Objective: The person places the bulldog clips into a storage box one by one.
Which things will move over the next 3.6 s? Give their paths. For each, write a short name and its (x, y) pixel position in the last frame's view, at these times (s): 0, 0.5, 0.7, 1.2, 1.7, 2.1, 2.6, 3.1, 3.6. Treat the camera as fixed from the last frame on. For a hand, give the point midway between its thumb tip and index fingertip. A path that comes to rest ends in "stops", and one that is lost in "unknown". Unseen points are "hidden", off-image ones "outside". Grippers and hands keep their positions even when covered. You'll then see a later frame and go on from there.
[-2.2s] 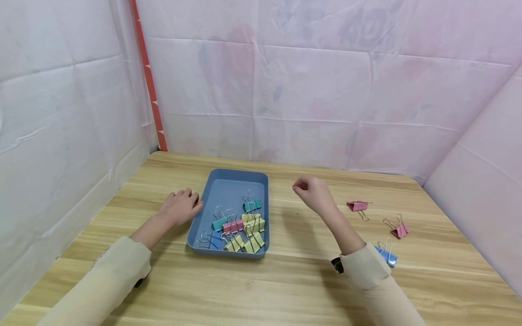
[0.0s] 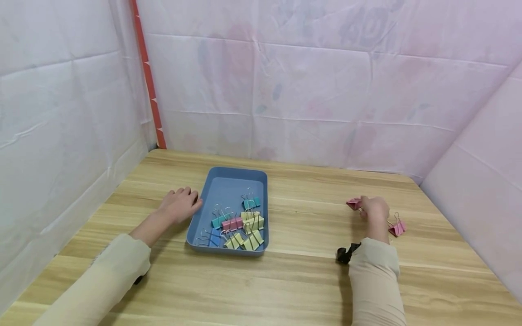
pink bulldog clip: (352, 203) (350, 203) (350, 203) (348, 203) (345, 203) (345, 203) (343, 201) (331, 199) hidden

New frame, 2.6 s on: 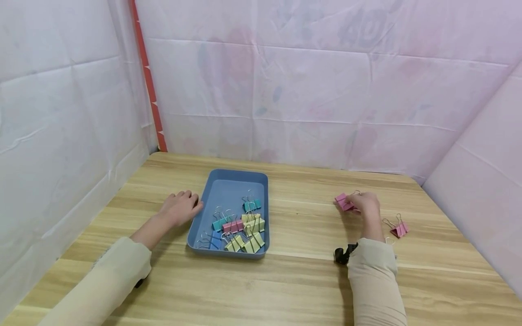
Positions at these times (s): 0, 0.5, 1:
pink bulldog clip: (343, 202) (332, 201) hidden
right hand: (359, 203) (345, 201) unknown

